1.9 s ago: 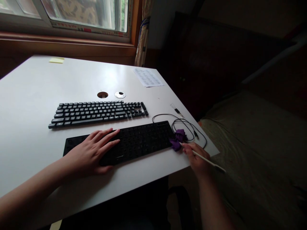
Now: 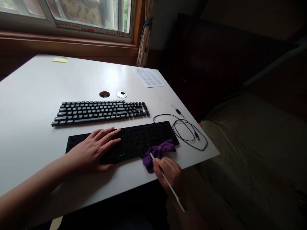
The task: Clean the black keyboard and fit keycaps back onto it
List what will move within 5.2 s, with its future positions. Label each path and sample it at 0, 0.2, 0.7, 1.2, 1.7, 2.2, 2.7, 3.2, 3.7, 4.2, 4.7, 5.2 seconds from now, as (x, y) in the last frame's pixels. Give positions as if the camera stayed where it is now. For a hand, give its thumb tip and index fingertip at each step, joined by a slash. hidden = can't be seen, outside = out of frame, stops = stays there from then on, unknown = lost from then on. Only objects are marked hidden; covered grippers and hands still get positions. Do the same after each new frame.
purple cloth: (157, 153) (151, 156) (150, 156) (148, 158) (149, 159) (150, 159) (153, 159) (154, 159) (154, 157) (155, 148) stops
white toothbrush: (167, 182) (165, 179) (164, 179) (163, 188) (162, 180) (161, 184) (171, 177) (180, 173) (173, 171) (165, 165) (163, 163) (161, 164)
right hand: (156, 163)/(154, 165) (149, 164)/(148, 164) (155, 163)/(151, 160) (152, 168)/(148, 167) (152, 164)/(148, 161) (151, 165)/(147, 164) (161, 161)/(157, 159) (165, 160)/(164, 159) (162, 157)/(159, 157) (155, 153)/(153, 154) (153, 150)/(150, 151) (154, 148)/(153, 154)

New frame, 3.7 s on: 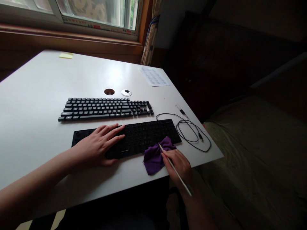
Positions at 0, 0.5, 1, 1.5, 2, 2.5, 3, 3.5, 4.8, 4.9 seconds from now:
purple cloth: (157, 155) (158, 147) (157, 147) (157, 147) (156, 147) (155, 148) (154, 150) (154, 150) (156, 151) (157, 152)
white toothbrush: (175, 169) (167, 164) (166, 161) (164, 162) (165, 157) (172, 146) (170, 136) (166, 126) (174, 139) (178, 139)
right hand: (165, 155)/(162, 155) (158, 151)/(156, 152) (156, 148)/(154, 149) (157, 146)/(156, 152) (155, 145)/(153, 147) (158, 140)/(158, 143) (156, 134)/(157, 139) (153, 126)/(154, 134) (159, 138)/(161, 145) (162, 138)/(163, 145)

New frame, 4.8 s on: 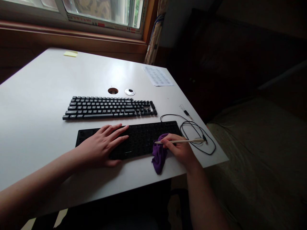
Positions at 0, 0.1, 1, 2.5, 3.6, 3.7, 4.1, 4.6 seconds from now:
white toothbrush: (179, 141) (183, 141) (177, 139) (171, 134) (188, 155) (185, 154) (182, 150) (175, 149)
right hand: (164, 140)/(165, 147) (167, 140)/(167, 147) (163, 139)/(163, 144) (159, 137)/(158, 144) (167, 152)/(163, 153) (164, 152)/(161, 153) (162, 149)/(159, 151) (156, 148)/(154, 150)

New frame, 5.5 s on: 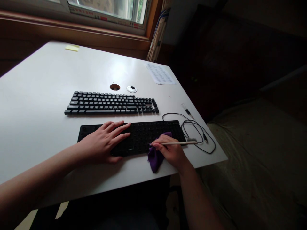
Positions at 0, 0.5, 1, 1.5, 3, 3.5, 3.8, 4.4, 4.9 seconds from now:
purple cloth: (156, 154) (156, 154) (154, 154) (153, 155) (154, 155) (156, 152) (161, 146) (185, 140) (186, 140)
white toothbrush: (174, 143) (173, 141) (173, 137) (166, 135) (166, 134) (180, 144) (192, 144) (214, 143) (217, 151)
right hand: (155, 144)/(153, 146) (155, 142)/(152, 144) (154, 138)/(153, 143) (150, 140)/(150, 145) (151, 140)/(150, 144) (160, 144)/(158, 147) (171, 143)/(168, 145) (194, 138)/(191, 139) (196, 137)/(193, 133)

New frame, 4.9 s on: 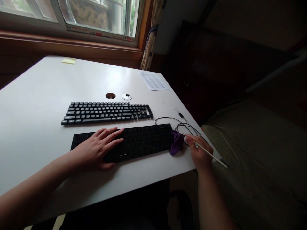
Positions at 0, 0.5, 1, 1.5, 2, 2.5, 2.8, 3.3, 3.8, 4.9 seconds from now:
purple cloth: (177, 142) (178, 142) (179, 111) (174, 114) stops
white toothbrush: (206, 151) (189, 152) (186, 115) (176, 112) (174, 117) (166, 117) (166, 117) (166, 117) (166, 117) hidden
left hand: (113, 161)/(124, 141) (112, 160)/(123, 141) (111, 160)/(123, 141) (110, 159)/(123, 140) (113, 161)/(123, 141) (62, 104)/(64, 103) (74, 102)/(73, 102) (78, 105)/(77, 105) (77, 104)/(77, 104) (74, 103)/(76, 104)
right hand: (188, 139)/(185, 135) (180, 138)/(178, 136) (181, 107)/(179, 105) (178, 111)/(175, 109) (172, 121)/(175, 125) (171, 119)/(175, 123) (178, 115)/(180, 118) (178, 114)/(180, 117) stops

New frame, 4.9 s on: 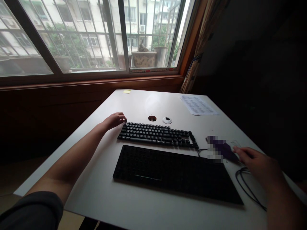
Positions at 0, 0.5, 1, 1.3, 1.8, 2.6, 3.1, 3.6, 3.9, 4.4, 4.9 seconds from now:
black keycap: (125, 121) (125, 120) (117, 119) (118, 138) (123, 146) (123, 146) (124, 146) (124, 147) (124, 147) stops
left hand: (126, 121)/(127, 122) (126, 121)/(127, 122) (116, 121)/(117, 119) (117, 141)/(118, 139) (122, 148)/(124, 148) (124, 147)/(125, 147) (124, 147)/(125, 146) (125, 147)/(124, 150) (124, 148)/(123, 151) (125, 149)/(128, 151) (126, 149)/(127, 152)

